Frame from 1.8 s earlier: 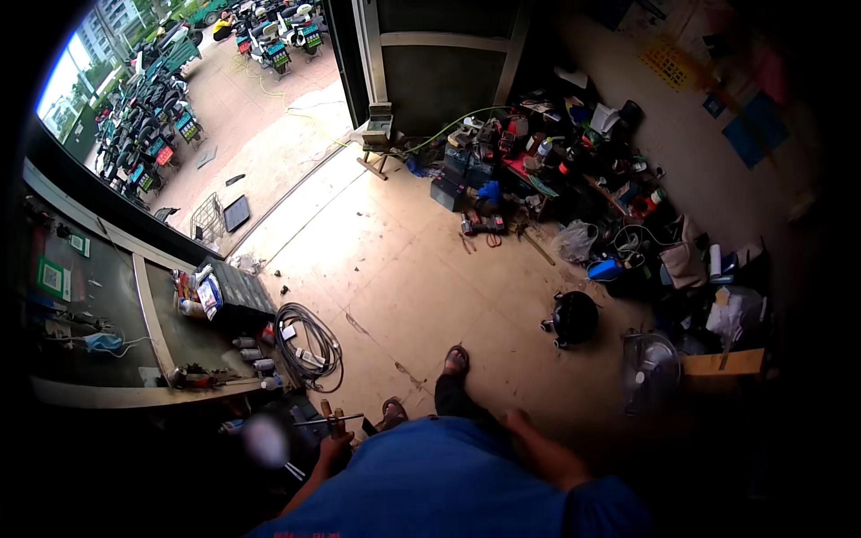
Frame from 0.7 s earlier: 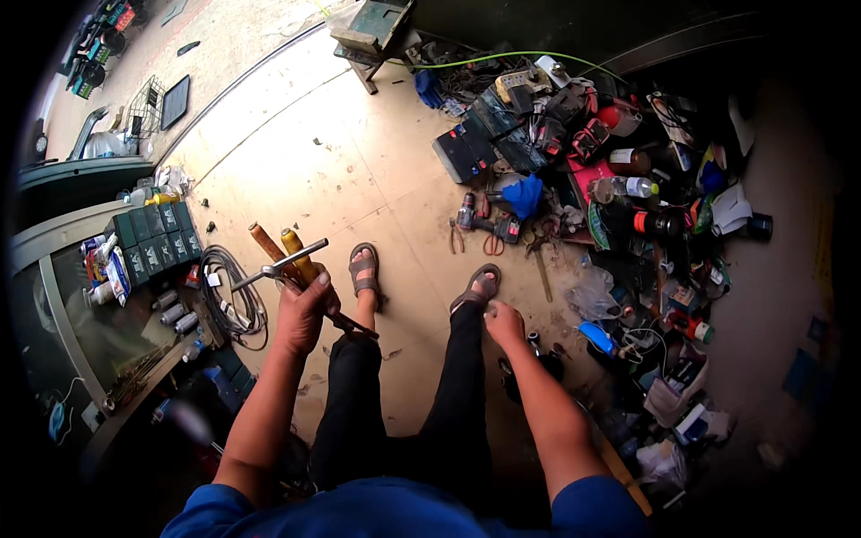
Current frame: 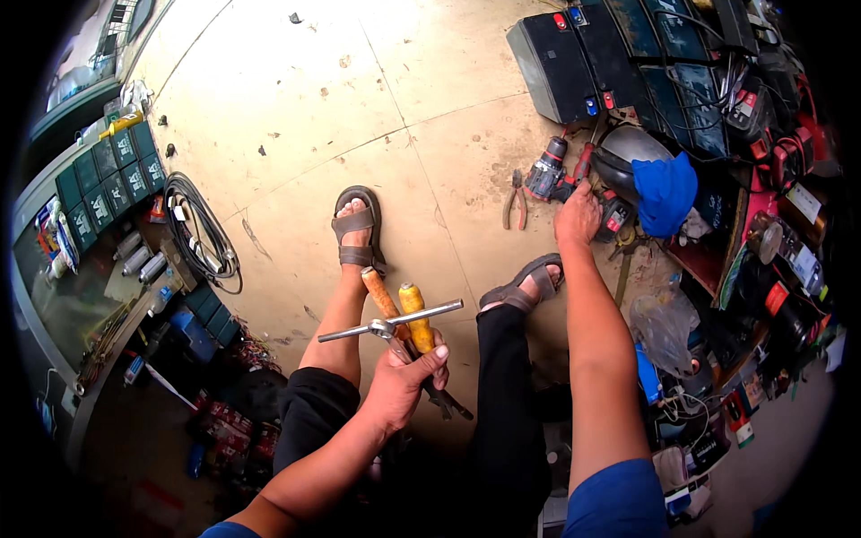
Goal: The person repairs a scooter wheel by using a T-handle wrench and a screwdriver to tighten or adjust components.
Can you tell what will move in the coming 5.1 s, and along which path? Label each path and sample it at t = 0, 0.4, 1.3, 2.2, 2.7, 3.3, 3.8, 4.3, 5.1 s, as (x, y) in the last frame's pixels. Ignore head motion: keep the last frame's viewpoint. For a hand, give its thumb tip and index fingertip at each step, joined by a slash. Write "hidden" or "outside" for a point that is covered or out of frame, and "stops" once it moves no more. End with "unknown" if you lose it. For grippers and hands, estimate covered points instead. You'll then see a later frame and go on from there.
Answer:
red and black cordless drill: (565, 188) (531, 201) (544, 291) outside (693, 451) hidden hidden hidden hidden
steel T-handle wrench: (390, 331) (379, 313) (347, 300) (130, 491) (218, 478) (104, 428) hidden hidden hidden
orange-handled flat screwdriver: (382, 299) (374, 282) (346, 272) (99, 463) (207, 472) (97, 419) hidden hidden hidden
yellow-handled screwdriver: (417, 319) (407, 305) (385, 302) (146, 510) (224, 478) hidden hidden hidden hidden
red-handled pliers: (515, 200) (504, 214) (501, 336) outside (272, 497) hidden hidden hidden hidden
left hand: (447, 346)/(439, 350) (437, 337)/(430, 336) (410, 347)/(418, 324) outside (250, 497)/(248, 489) (66, 379)/(69, 372) unknown
right hand: (565, 202)/(586, 180) (530, 217)/(543, 203) (524, 341)/(541, 306) outside (571, 476)/(624, 407) unknown

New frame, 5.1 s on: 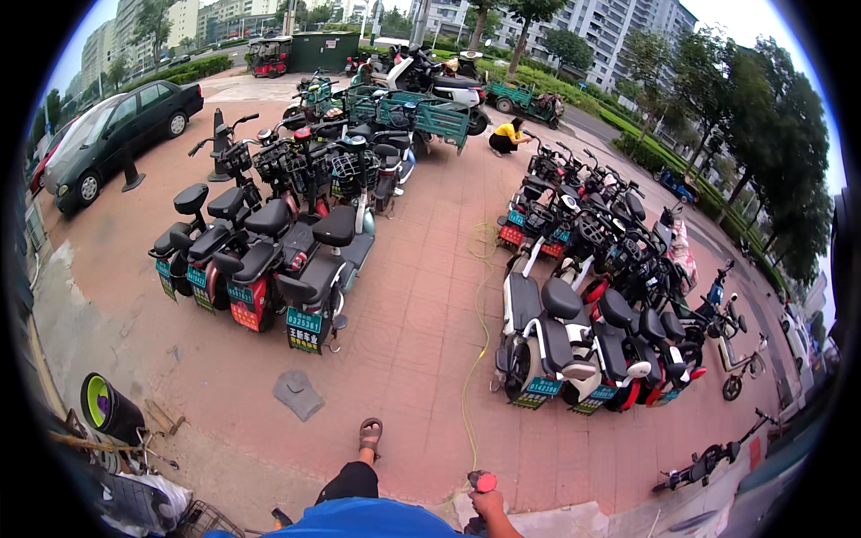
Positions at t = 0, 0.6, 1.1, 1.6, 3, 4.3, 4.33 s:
red and black cordless drill: (483, 483) (499, 343) (484, 221) (496, 190) (525, 146) (535, 186) (535, 184)
steel T-handle wrench: (281, 471) (366, 278) (396, 219) (425, 161) (509, 118) (524, 178) (524, 179)
orange-handled flat screwdriver: hidden (369, 267) (406, 192) (427, 155) (512, 114) (529, 178) (529, 179)
yellow-handled screwdriver: hidden (369, 292) (403, 213) (423, 171) (511, 121) hidden hidden
red-handled pliers: hidden hidden hidden (431, 175) (510, 122) hidden hidden
left hand: (297, 526)/(290, 528) (381, 289)/(374, 294) (405, 223)/(402, 226) (433, 168)/(431, 169) (513, 119)/(512, 119) (523, 178)/(523, 179) (523, 179)/(523, 180)
right hand: (469, 493)/(473, 498) (480, 351)/(483, 354) (478, 228)/(481, 232) (491, 195)/(493, 198) (523, 147)/(524, 150) (535, 187)/(538, 189) (537, 185)/(539, 188)

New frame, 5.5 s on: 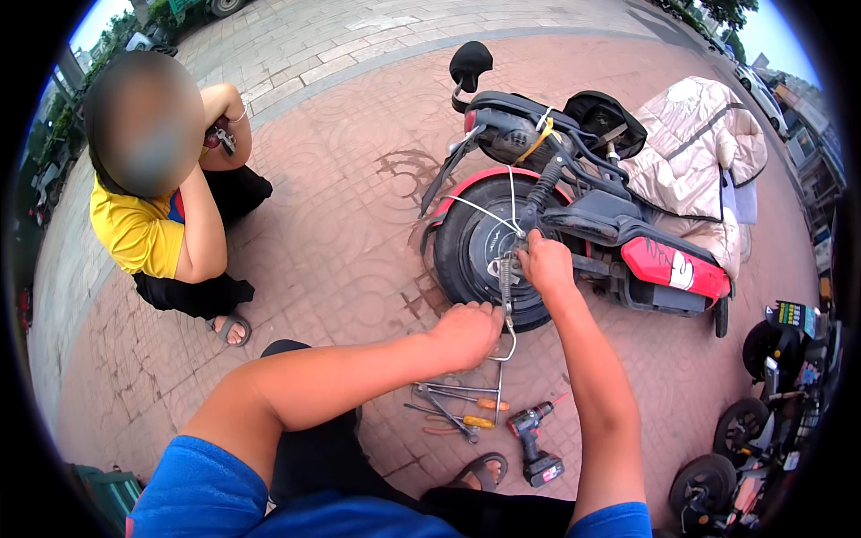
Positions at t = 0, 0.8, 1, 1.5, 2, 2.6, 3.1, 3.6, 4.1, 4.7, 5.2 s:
red and black cordless drill: (531, 440) (531, 440) (531, 440) (533, 437) (569, 421) (554, 446) stops
steel T-handle wrench: (471, 389) (471, 389) (471, 389) (471, 389) (471, 389) (471, 389) (471, 389) (476, 395) (635, 407) (622, 311) (633, 295)
silver combination spanner: (447, 414) (447, 414) (447, 414) (448, 429) (427, 407) (480, 428) (457, 447) stops
left hand: (495, 342)/(493, 319) (451, 355)/(449, 331) (443, 390)/(445, 375) (437, 418)/(435, 413) (480, 420)/(484, 411) (456, 429)/(459, 420) (450, 406)/(453, 400) (439, 397)/(444, 387) (585, 385)/(604, 374) (580, 286)/(590, 272) (553, 260)/(549, 240)
right hand: (527, 251)/(539, 245) (592, 448)/(605, 446) (553, 437)/(564, 427) (520, 439)/(540, 419) (554, 428)/(576, 416) (542, 438)/(559, 423) (489, 444)/(490, 436) (506, 405)/(521, 394) (674, 410)/(666, 398) (662, 312)/(655, 303) (670, 294)/(663, 288)

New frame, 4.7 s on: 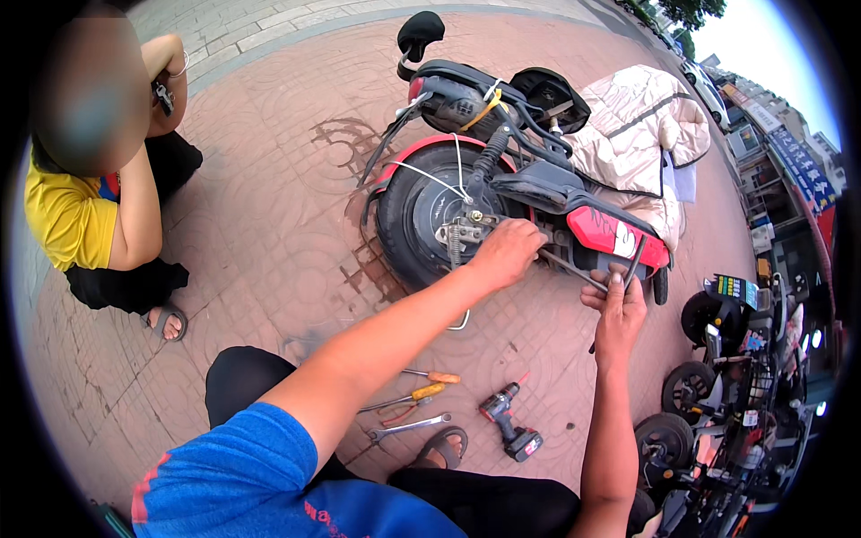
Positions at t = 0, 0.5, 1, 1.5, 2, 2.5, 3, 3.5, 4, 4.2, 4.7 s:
steel T-handle wrench: (576, 272) (582, 254) (586, 258) (577, 305) (539, 351) stops
orange-handled flat screwdriver: (432, 375) (432, 375) (432, 375) (432, 375) (432, 375) (444, 373) (525, 285) (531, 276) (518, 257) (519, 254) (515, 245)
left hand: (526, 249)/(535, 236) (495, 224)/(490, 204) (486, 216)/(479, 208) (486, 209)/(476, 199) (460, 210)/(464, 200) (464, 212)/(472, 199) (463, 211)/(469, 198) (467, 214)/(473, 201) (464, 213)/(472, 191) (466, 212)/(472, 190) (470, 209)/(467, 177)
right hand: (615, 272)/(606, 263) (621, 255)/(613, 250) (613, 257)/(613, 249) (605, 310)/(598, 305) (495, 365)/(504, 350) (447, 382)/(446, 375) (516, 300)/(518, 285) (526, 297)/(527, 283) (516, 273)/(518, 266) (514, 268)/(516, 263) (504, 259)/(511, 264)

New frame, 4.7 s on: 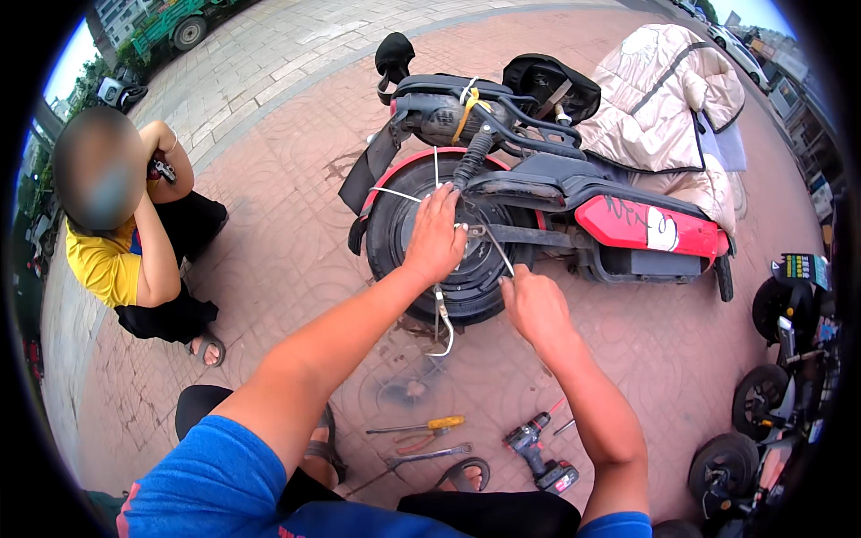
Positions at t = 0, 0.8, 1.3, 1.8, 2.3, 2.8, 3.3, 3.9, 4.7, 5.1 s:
steel T-handle wrench: (564, 426) (564, 426) (564, 426) (577, 377) (577, 385) (577, 347) (545, 289) (536, 302) (549, 360) (596, 372)
orange-handled flat screwdriver: (506, 261) (459, 418) (467, 416) (472, 428) stops
left hand: (464, 227)/(456, 192) (483, 229)/(434, 187) (482, 223)/(445, 203) (467, 221)/(443, 192) (456, 220)/(431, 191) (428, 245)/(420, 221) (431, 245)/(420, 223) (454, 273)/(459, 239) (474, 290)/(476, 251) (483, 286)/(477, 251)
right hand: (503, 278)/(517, 283) (453, 438)/(460, 439) (469, 432)/(474, 432) (561, 383)/(557, 385) (556, 361)/(547, 358) (535, 379)/(533, 362) (512, 322)/(512, 305) (510, 341)/(510, 325) (530, 393)/(526, 383) (576, 401)/(573, 393)

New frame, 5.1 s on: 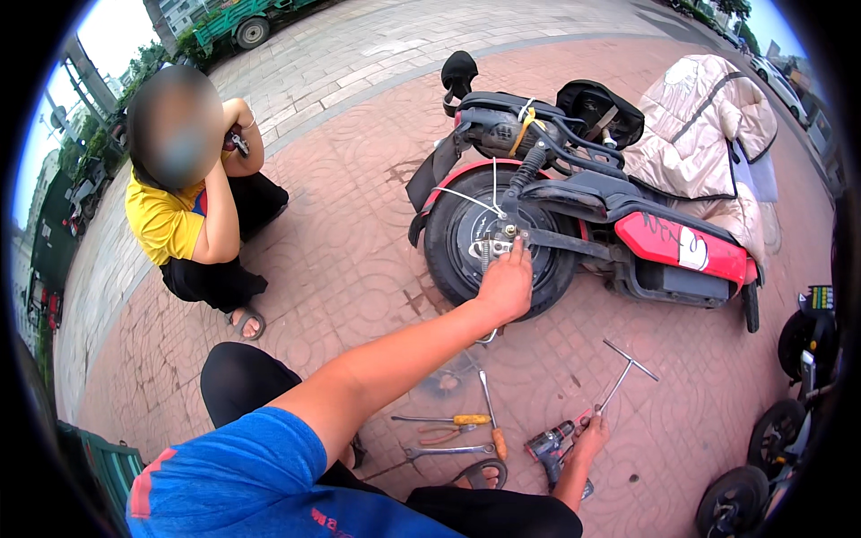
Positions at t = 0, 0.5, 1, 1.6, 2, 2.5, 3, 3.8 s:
steel T-handle wrench: (619, 382) (629, 423) (632, 422) (621, 432) (621, 432) (621, 432) (627, 416) (643, 345)
left hand: (523, 287)/(520, 254) (521, 279)/(522, 254) (534, 291)/(531, 261) (536, 347)/(545, 326) (427, 423)/(430, 421) (428, 435)/(430, 427) (497, 398)/(501, 388) (537, 295)/(534, 267)
right hand: (596, 414)/(594, 406) (611, 447)/(610, 445) (617, 454)/(623, 450) (554, 427)/(562, 413) (490, 440)/(496, 425) (553, 424)/(565, 413) (620, 435)/(623, 432) (736, 289)/(703, 309)

